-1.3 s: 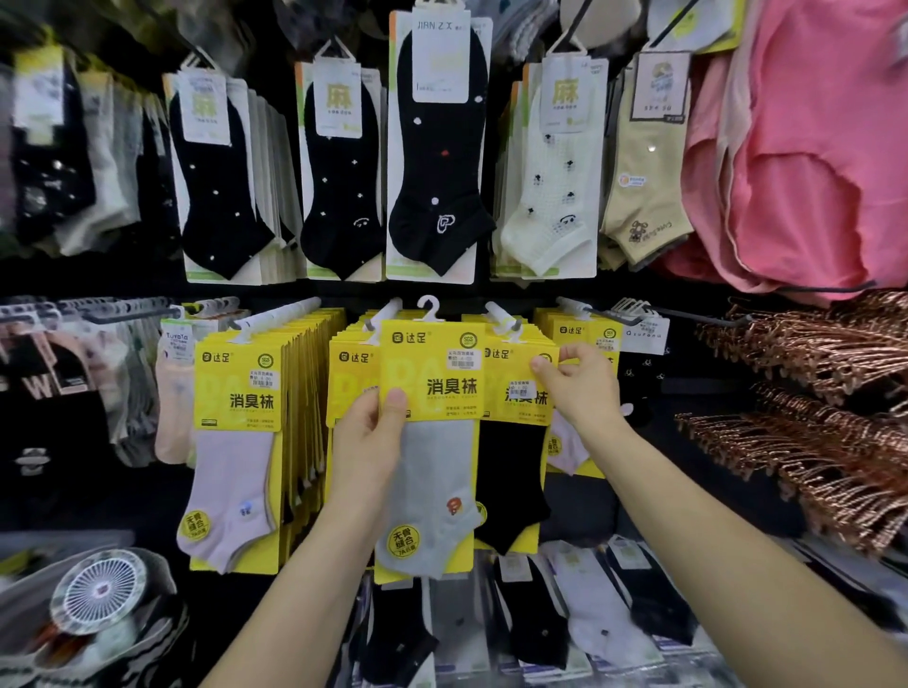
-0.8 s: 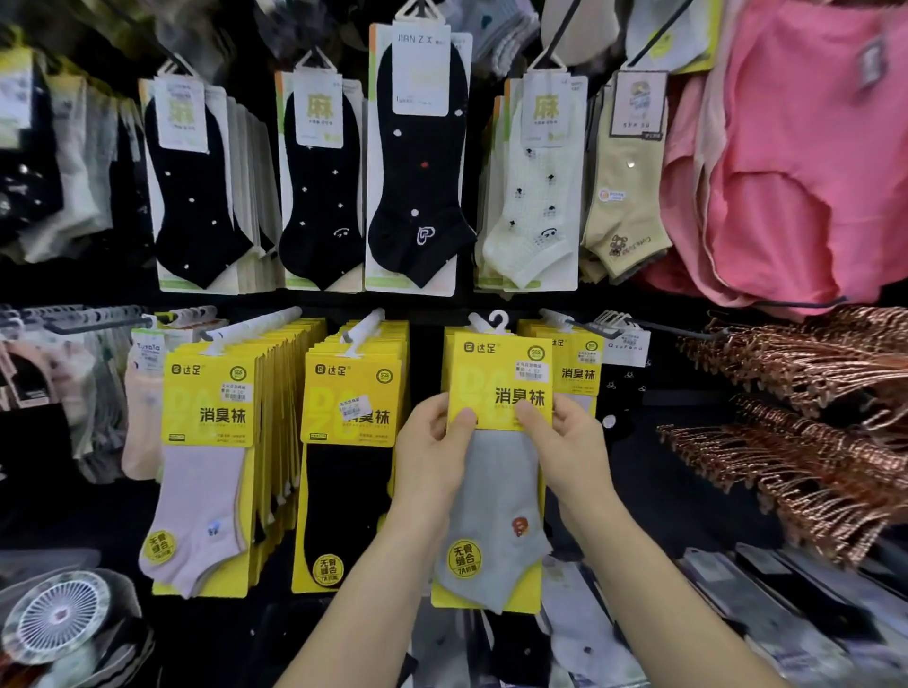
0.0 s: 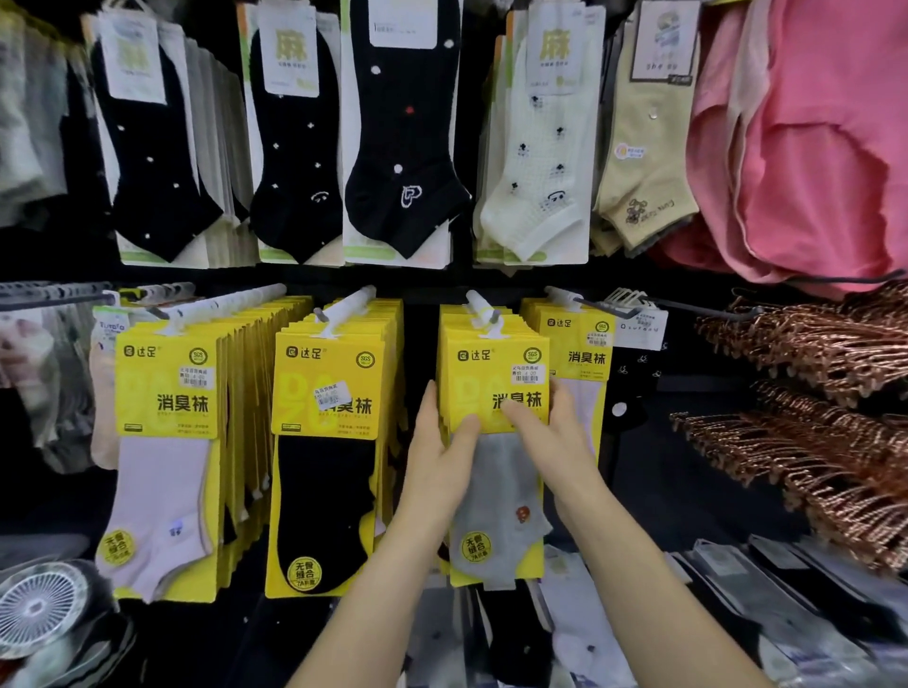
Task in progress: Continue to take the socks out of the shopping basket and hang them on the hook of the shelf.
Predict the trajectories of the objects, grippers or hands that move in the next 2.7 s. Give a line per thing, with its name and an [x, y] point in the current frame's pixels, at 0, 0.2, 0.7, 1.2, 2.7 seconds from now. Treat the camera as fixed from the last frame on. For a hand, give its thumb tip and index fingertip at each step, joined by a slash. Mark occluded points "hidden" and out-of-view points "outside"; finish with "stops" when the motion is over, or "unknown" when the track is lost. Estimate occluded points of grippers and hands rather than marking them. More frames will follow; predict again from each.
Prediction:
left hand: [472, 414]/[439, 373] [471, 421]/[461, 377] [448, 317]/[482, 335] [434, 343]/[475, 346] [295, 382]/[305, 340]
right hand: [499, 401]/[518, 373] [495, 401]/[509, 370] [553, 294]/[502, 321] [548, 352]/[496, 368] [328, 391]/[381, 337]

